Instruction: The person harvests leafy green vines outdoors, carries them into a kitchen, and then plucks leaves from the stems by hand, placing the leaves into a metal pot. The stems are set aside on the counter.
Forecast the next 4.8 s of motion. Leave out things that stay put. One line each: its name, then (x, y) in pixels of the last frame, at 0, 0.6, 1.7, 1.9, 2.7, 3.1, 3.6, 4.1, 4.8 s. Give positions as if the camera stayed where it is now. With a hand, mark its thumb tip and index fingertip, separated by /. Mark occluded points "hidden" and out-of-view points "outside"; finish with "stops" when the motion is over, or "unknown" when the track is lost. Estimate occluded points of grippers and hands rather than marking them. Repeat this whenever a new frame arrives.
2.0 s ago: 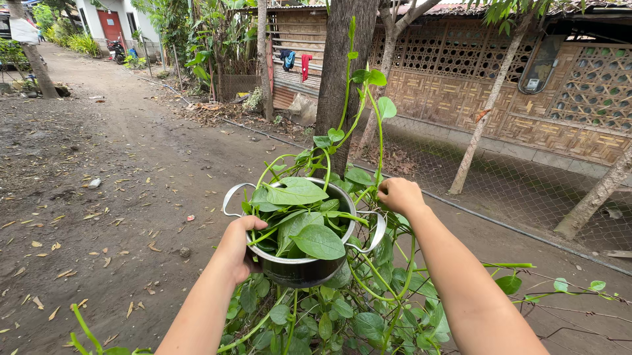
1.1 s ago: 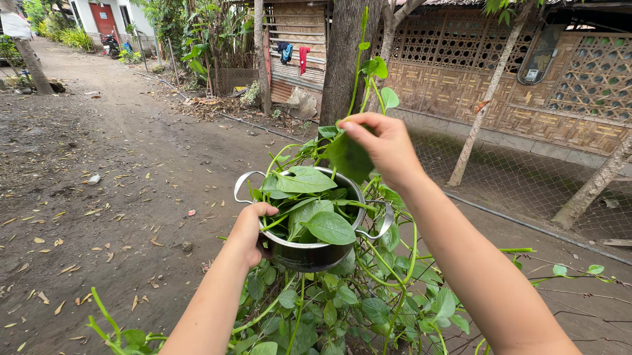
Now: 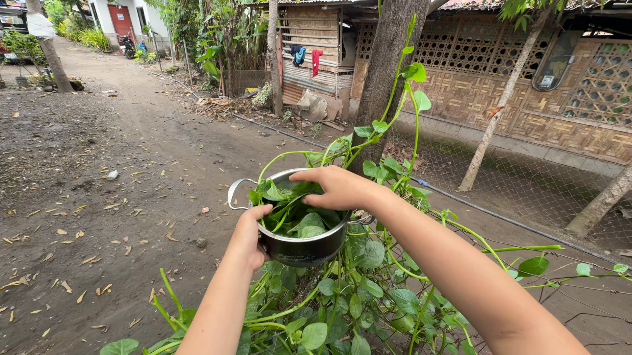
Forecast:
metal pot of leafy greens: (301, 218) (310, 213) (302, 218) (289, 221) (278, 209) (284, 211) (283, 214) stops
small green leaf: (422, 101) (422, 101) (354, 144) (294, 172) hidden hidden hidden hidden hidden
left hand: (268, 207)/(281, 211) (276, 199)/(289, 205) (267, 208)/(283, 210) (252, 213)/(267, 215) (247, 203)/(259, 201) (254, 208)/(262, 207) (252, 213)/(261, 212) (252, 216)/(255, 215) (251, 219)/(248, 216)
right hand: (308, 201)/(291, 178) (437, 111)/(427, 92) (363, 128)/(361, 125) (303, 163)/(302, 159) (380, 145)/(380, 145) (410, 173)/(400, 155) (413, 178)/(399, 165) (406, 179)/(397, 169) (412, 179)/(413, 181)

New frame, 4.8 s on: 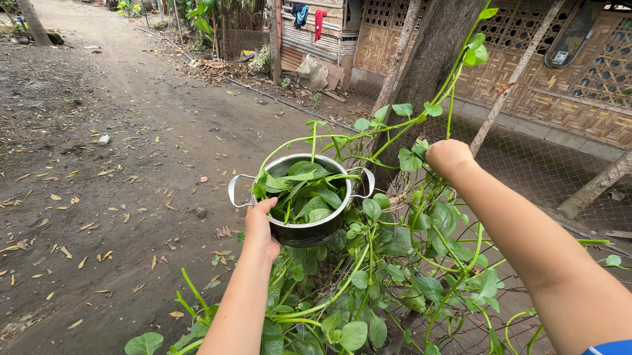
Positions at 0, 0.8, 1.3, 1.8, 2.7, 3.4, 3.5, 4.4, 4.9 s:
metal pot of leafy greens: (304, 199) (301, 195) (212, 211) (29, 288) hidden hidden hidden hidden hidden
heart-shaped green leaf: (421, 149) (401, 158) (218, 174) (29, 238) hidden hidden hidden hidden hidden
left hand: (274, 199)/(269, 196) (269, 193)/(265, 185) (166, 215)/(164, 203) outside unknown
right hand: (440, 161)/(440, 162) (406, 167)/(404, 144) (244, 178)/(209, 152) (77, 221)/outside unknown

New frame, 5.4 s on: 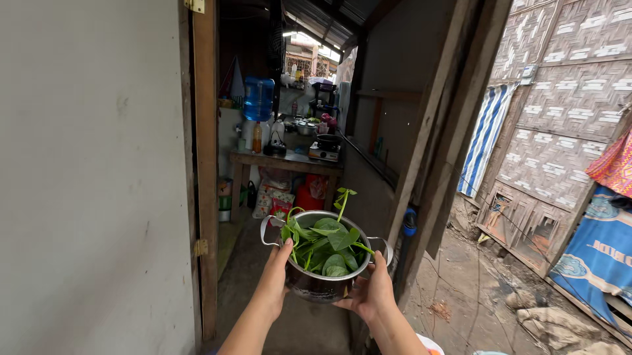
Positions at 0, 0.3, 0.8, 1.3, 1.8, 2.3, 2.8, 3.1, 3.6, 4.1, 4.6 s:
metal pot of leafy greens: (327, 255) (325, 203) (316, 161) (298, 134) (296, 97) (292, 81) (251, 65) (236, 69) (225, 77) (209, 81) (215, 87)
left hand: (288, 240)/(287, 236) (291, 197)/(298, 200) (291, 162)/(290, 164) (283, 130)/(281, 135) (288, 95)/(282, 94) (285, 80)/(281, 80) (245, 64)/(240, 62) (230, 68)/(225, 66) (219, 76)/(217, 74) (204, 81)/(204, 79) (211, 87)/(210, 86)
right hand: (378, 254)/(360, 262) (364, 203)/(350, 211) (340, 162)/(332, 170) (317, 137)/(311, 141) (314, 97)/(309, 103) (308, 79)/(306, 83) (266, 63)/(264, 67) (250, 66)/(246, 69) (239, 75)/(238, 79) (223, 82)/(222, 85) (226, 87)/(224, 89)

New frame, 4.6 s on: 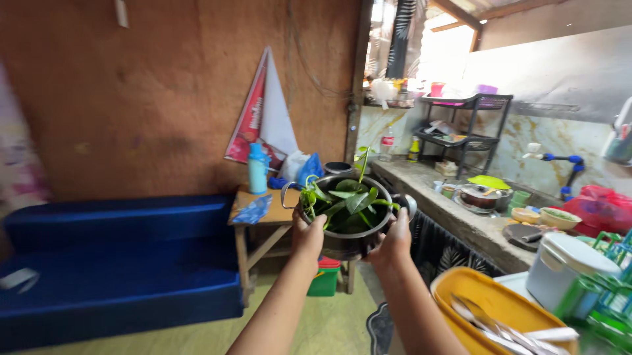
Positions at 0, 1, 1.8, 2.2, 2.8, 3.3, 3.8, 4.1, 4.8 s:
metal pot of leafy greens: (348, 216) (416, 189) (488, 204) (507, 215) (506, 206) stops
bunch of green vine stems: hidden hidden hidden hidden (509, 195) (517, 190) (515, 159) (518, 144) (492, 157)
left hand: (324, 216)/(303, 202) (402, 182)/(403, 176) (475, 195)/(479, 192) (494, 204)/(495, 202) (496, 197)/(489, 204) (520, 190)/(518, 192) (515, 160)/(519, 162) (518, 145)/(522, 147) (491, 157)/(495, 159)
right hand: (404, 210)/(378, 207) (442, 199)/(436, 198) (515, 213)/(510, 213) (537, 214)/(542, 211) (521, 196)/(522, 196) (518, 197)/(519, 198) (518, 194)/(522, 194) (510, 198)/(513, 197) (515, 186)/(515, 189)

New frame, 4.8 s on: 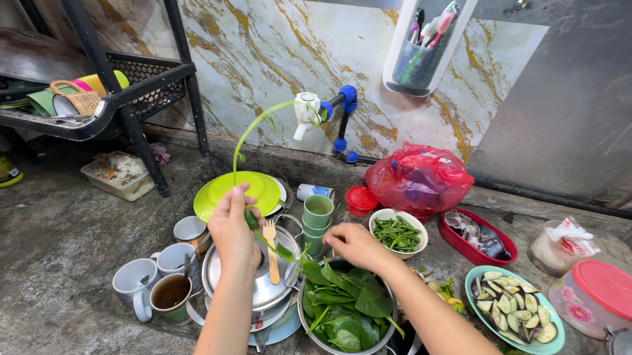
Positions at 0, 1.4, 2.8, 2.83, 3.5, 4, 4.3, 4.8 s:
bunch of green vine stems: (238, 187) (327, 240) (322, 234) (324, 234) (343, 240) (337, 236) (362, 224) (339, 194)
leafy vine sprig: hidden hidden (382, 318) (382, 316) (379, 267) (375, 250) hidden hidden
left hand: (234, 190)/(245, 187) (321, 256)/(325, 251) (319, 243)/(326, 248) (322, 244)/(329, 248) (341, 249)/(346, 251) (336, 243)/(343, 244) (359, 229)/(367, 228) (340, 190)/(346, 190)
right hand: (327, 240)/(326, 241) (351, 242)/(346, 242) (393, 329)/(399, 322) (394, 323)/(401, 317) (400, 236)/(394, 239) (400, 220)/(396, 224) (395, 212)/(391, 212) (403, 278)/(395, 265)

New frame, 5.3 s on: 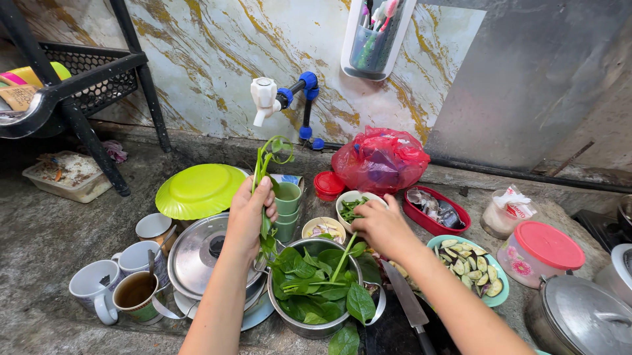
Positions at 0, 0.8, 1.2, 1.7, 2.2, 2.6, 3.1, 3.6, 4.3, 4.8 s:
bunch of green vine stems: (262, 185) (323, 185) (263, 162) (227, 182) (224, 186) (186, 186) (236, 197) (301, 211) (281, 191) (264, 159)
thin vine shoot: (343, 257) (351, 192) hidden hidden hidden hidden hidden hidden hidden hidden
broad-leafed vine cutting: hidden hidden hidden hidden hidden (283, 255) (325, 230) (337, 218) hidden hidden
left hand: (267, 180)/(268, 190) (331, 180)/(338, 182) (273, 164)/(271, 163) (234, 179)/(235, 184) (226, 174)/(228, 184) (189, 177)/(191, 189) (245, 195)/(243, 200) (308, 223)/(312, 215) (294, 186)/(295, 183) (272, 150)/(274, 147)
right hand: (361, 236)/(352, 228) (379, 170)/(369, 165) (339, 194)/(335, 184) (283, 239)/(285, 236) (308, 236)/(306, 233) (275, 251)/(278, 243) (340, 212)/(335, 214) (346, 209)/(342, 210) (315, 269)/(314, 266) (327, 287)/(318, 280)

